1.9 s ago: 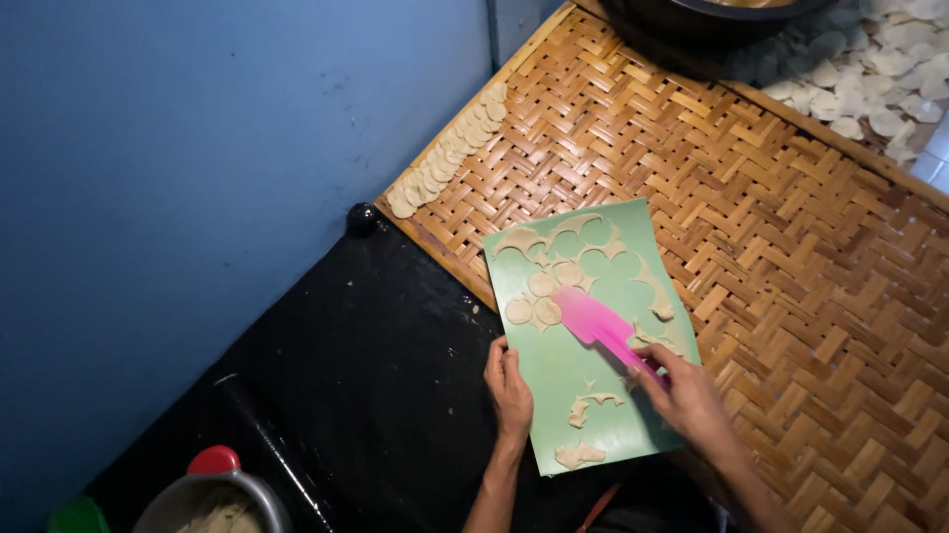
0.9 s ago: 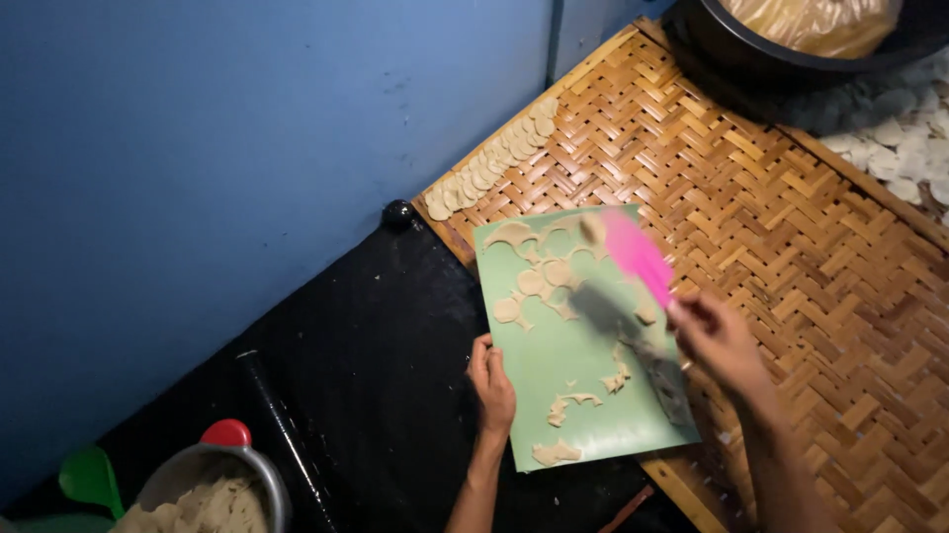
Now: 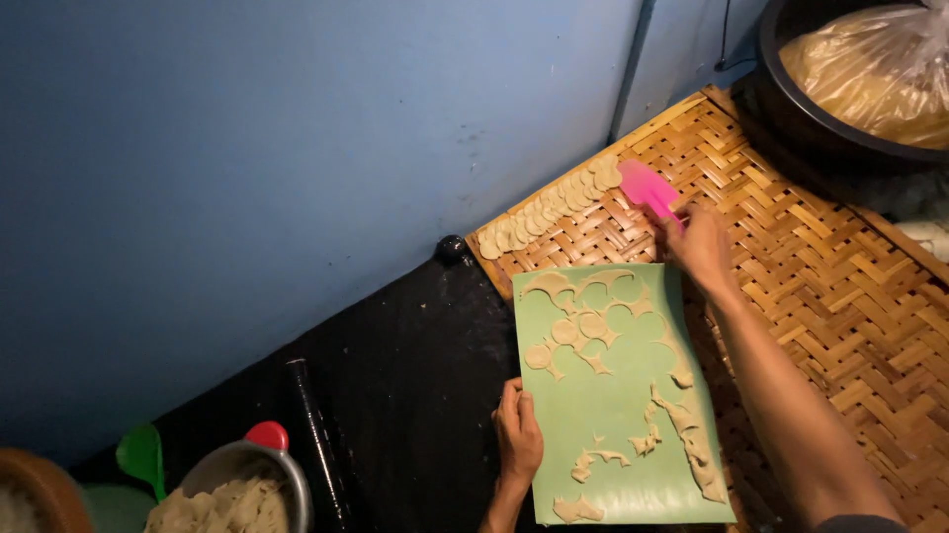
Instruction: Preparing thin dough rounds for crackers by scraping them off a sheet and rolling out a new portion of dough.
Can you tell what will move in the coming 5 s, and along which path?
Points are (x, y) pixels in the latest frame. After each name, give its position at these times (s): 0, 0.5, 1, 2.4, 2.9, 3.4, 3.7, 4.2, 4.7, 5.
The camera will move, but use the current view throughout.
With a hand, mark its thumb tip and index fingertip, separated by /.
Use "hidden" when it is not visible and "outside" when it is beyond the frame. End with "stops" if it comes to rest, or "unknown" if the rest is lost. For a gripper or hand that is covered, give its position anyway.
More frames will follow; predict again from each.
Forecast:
pink spatula: (654, 195) (643, 280) (593, 395) (586, 378) (667, 216) (658, 175) (674, 172) (639, 354) (645, 371) (661, 358)
thin dough round: (538, 355) (538, 355) (538, 355) (531, 355) (625, 191) (621, 158) (626, 167) stops
left hand: (524, 391)/(532, 387) (519, 382)/(525, 368) (517, 387)/(521, 369) (515, 391)/(517, 373) (514, 391)/(517, 373) (515, 388)/(517, 370) (514, 382)/(517, 373) (510, 364)/(511, 361) (519, 370)/(518, 354) (520, 372)/(518, 355)
right hand: (668, 218)/(675, 217) (666, 323)/(672, 312) (630, 441)/(633, 422) (615, 416)/(618, 401) (680, 250)/(691, 247) (670, 200)/(680, 197) (689, 204)/(696, 192) (663, 401)/(668, 385) (669, 416)/(680, 407) (683, 402)/(692, 394)

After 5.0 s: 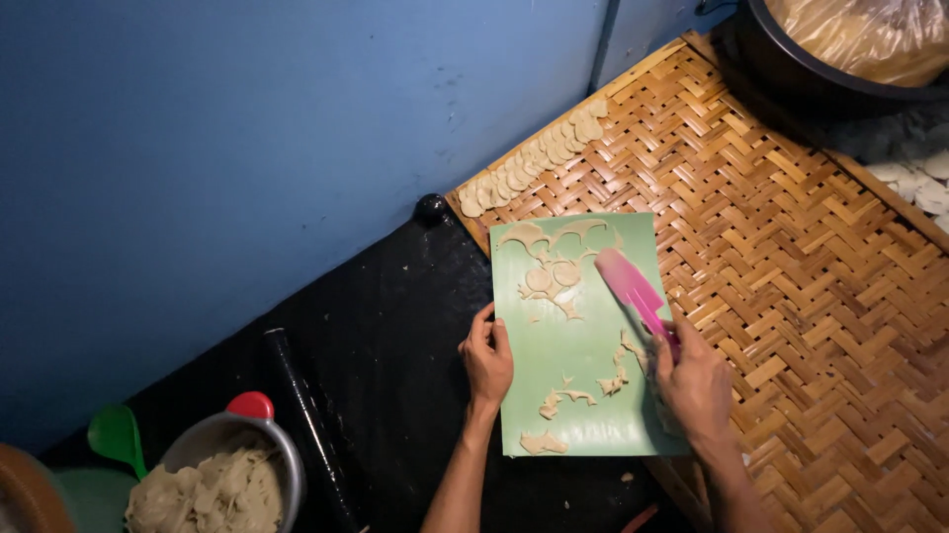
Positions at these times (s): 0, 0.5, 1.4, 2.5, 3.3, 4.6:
pink spatula: (638, 296) (619, 296) (623, 296) (663, 159) (654, 138) (586, 346)
thin dough round: (565, 274) (565, 274) (565, 274) (626, 131) (597, 120) (597, 120)
right hand: (660, 337)/(668, 329) (647, 335)/(654, 323) (649, 329)/(659, 326) (675, 192)/(686, 189) (670, 174)/(680, 166) (633, 385)/(623, 360)

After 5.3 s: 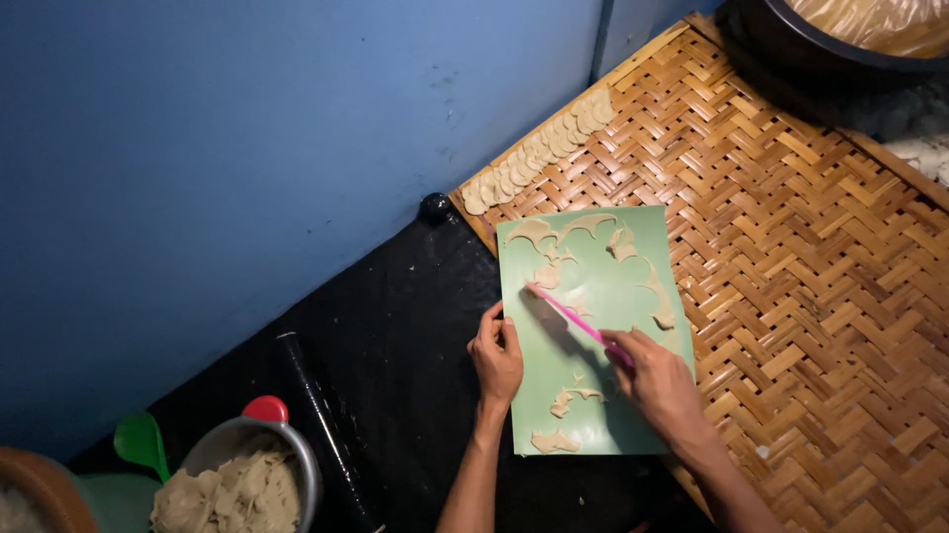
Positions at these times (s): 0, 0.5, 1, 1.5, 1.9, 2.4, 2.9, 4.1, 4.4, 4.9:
pink spatula: (578, 321) (590, 369) (589, 320) (638, 342) (616, 291) (614, 273) (606, 286) (613, 293) (662, 192) (652, 111)
thin dough round: (547, 277) (547, 277) (547, 277) (547, 277) (547, 277) (547, 277) (547, 277) (559, 273) (613, 164) (610, 93)
right hand: (613, 360)/(603, 331) (653, 415)/(618, 373) (640, 367)/(622, 329) (676, 381)/(661, 352) (652, 332)/(650, 303) (645, 318)/(644, 292) (643, 334)/(635, 303) (653, 334)/(651, 320) (688, 239)/(682, 234) (672, 140)/(677, 134)

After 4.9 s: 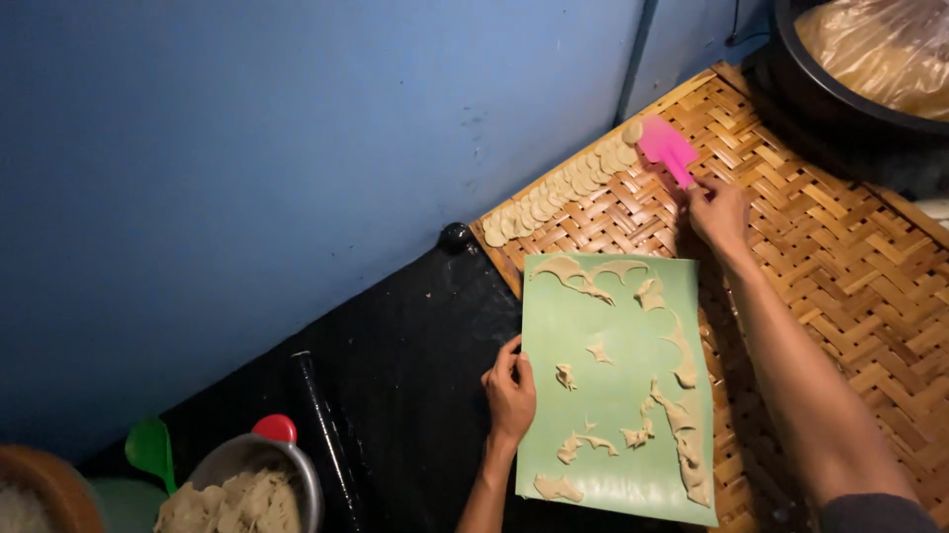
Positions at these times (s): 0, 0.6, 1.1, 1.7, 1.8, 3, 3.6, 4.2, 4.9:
green plastic sheet: (615, 388) (614, 388) (476, 436) (422, 431) stops
pink spatula: (673, 154) (677, 203) (628, 362) (542, 382) (538, 400) (474, 478) outside (567, 467) (498, 434)
clump of dough scraps: (685, 446) (685, 446) (557, 454) (510, 444) (510, 444) (444, 454) (462, 478) (479, 479) (427, 426)
left hand: (524, 355)/(524, 338) (524, 361)/(525, 344) (388, 450)/(380, 430) outside/(367, 529) outside outside outside outside outside
right hand: (693, 183)/(698, 177) (703, 254)/(707, 230) (676, 415)/(670, 389) (584, 432)/(569, 397) (588, 447)/(572, 414) outside/(522, 488) outside/(528, 503) (641, 486)/(599, 449) (561, 459)/(550, 442)

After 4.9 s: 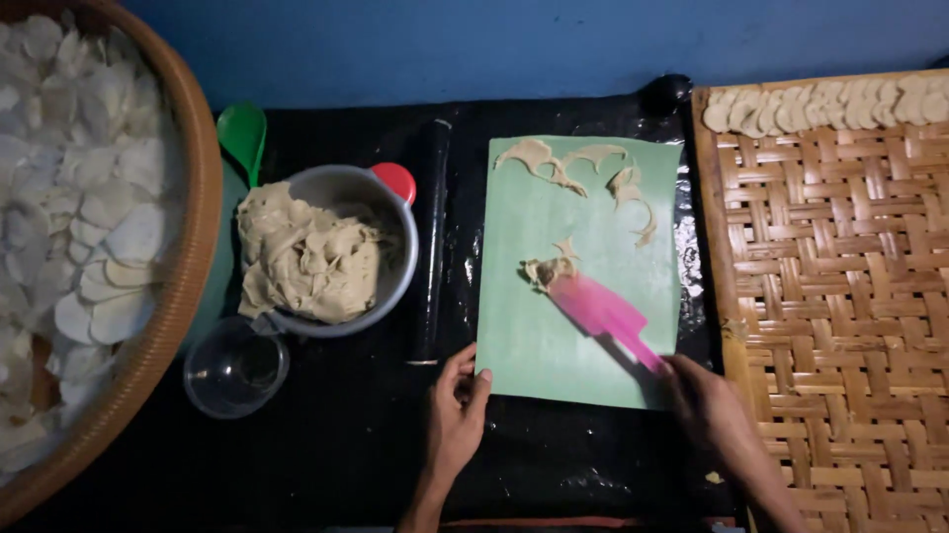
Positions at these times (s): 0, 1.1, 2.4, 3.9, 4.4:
green plastic sheet: (578, 272) (585, 307) (577, 313) (568, 303) (575, 303)
pink spatula: (614, 321) (718, 292) (677, 224) (539, 226) (597, 315)
clump of dough scraps: (552, 274) (563, 322) stops
right hand: (672, 378)/(662, 358) (735, 361)/(740, 353) (706, 285)/(706, 273) (596, 236)/(597, 233) (701, 359)/(655, 306)

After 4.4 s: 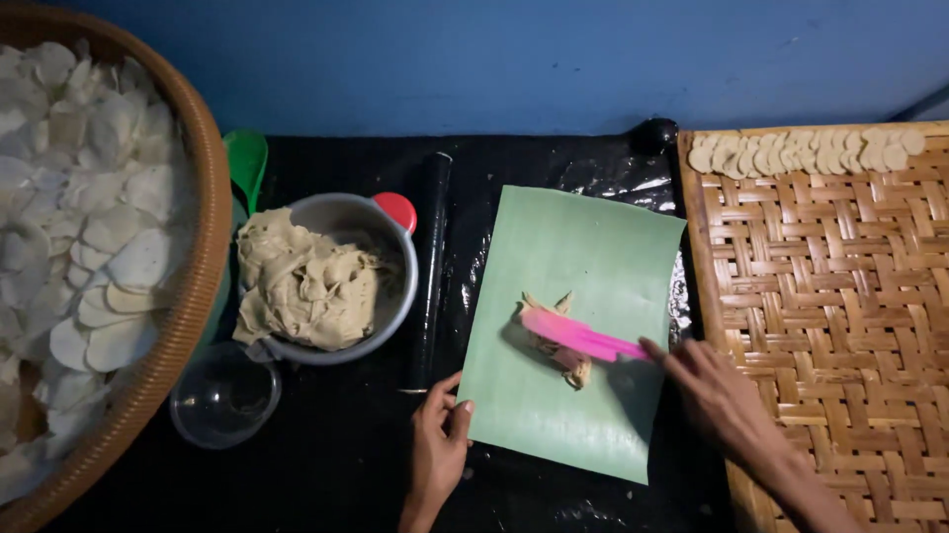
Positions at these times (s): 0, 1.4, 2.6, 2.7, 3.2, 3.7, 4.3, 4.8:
pink spatula: (590, 342) (676, 438) (614, 368) (614, 363) (715, 292) (731, 302) stops
black rolling pin: (429, 271) (429, 271) (429, 271) (429, 271) (436, 279) (530, 310) (543, 330) (558, 348)
clump of dough scraps: (558, 343) (567, 360) (551, 339) (552, 336) (557, 348) (557, 348) (550, 344) (548, 333)
left hand: (472, 405)/(467, 377) (474, 402)/(470, 376) (479, 407)/(473, 383) (480, 406)/(469, 386) (464, 334)/(409, 294) (491, 379)/(469, 335) (530, 354)/(521, 294) (498, 377)/(526, 328)
right hand: (691, 384)/(645, 333) (736, 489)/(739, 472) (671, 414)/(667, 423) (673, 417)/(673, 420) (739, 359)/(762, 337) (624, 374)/(654, 333) (598, 308)/(604, 261) (633, 368)/(622, 317)

